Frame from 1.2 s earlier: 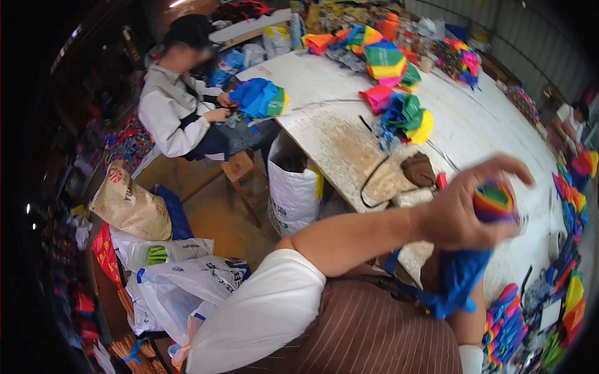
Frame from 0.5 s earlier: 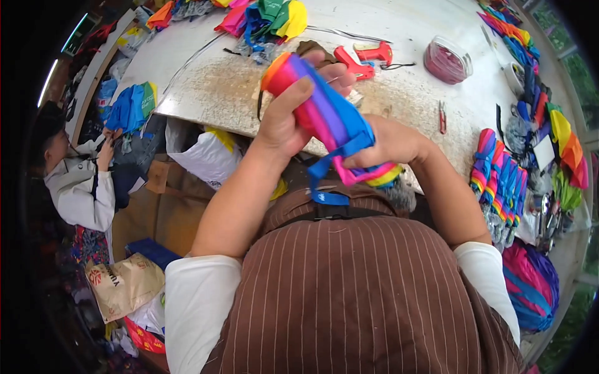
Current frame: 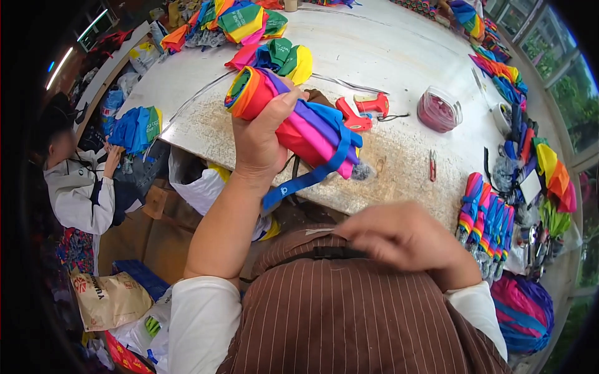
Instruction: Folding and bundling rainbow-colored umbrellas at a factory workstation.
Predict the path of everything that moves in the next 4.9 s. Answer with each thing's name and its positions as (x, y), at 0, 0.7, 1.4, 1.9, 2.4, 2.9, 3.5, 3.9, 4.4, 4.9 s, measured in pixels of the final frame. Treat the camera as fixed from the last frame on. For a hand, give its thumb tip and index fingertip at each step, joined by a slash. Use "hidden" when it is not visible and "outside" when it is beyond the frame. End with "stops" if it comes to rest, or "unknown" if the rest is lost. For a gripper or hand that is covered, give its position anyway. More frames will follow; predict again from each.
rolled rainbow umbrella with blue strap: (295, 123) (341, 166) (340, 158) (462, 196) stops
loose rainbow umbrella with plastic-wrapped handle: (283, 61) (283, 61) (283, 61) (283, 61) (283, 61) (283, 61) (283, 61) (345, 66) (385, 92) (405, 101)
left hand: (296, 97)/(289, 82) (297, 106)/(309, 105) (319, 115)/(327, 117) (365, 146)/(370, 144) (384, 152)/(386, 155) (316, 126)/(315, 128) (286, 91)/(282, 95) (325, 122)/(336, 121) (390, 162)/(391, 157) (374, 179)/(365, 155)
right hand: (363, 240)/(346, 228) (359, 155)/(352, 148) (345, 195)/(366, 126) (453, 197)/(471, 189) (446, 188)/(459, 175) (523, 144)/(518, 143) (422, 177)/(400, 172) (382, 89)/(360, 88) (393, 92)/(367, 84) (434, 111)/(416, 100)

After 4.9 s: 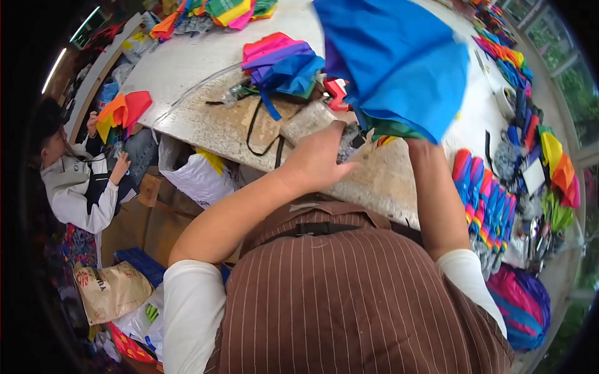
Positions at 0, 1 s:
loose rainbow umbrella with plastic-wrapped handle: (391, 75) outside
left hand: (353, 159)/(344, 134) (342, 140)/(331, 137)
right hand: (426, 86)/(405, 75) (393, 72)/(374, 71)

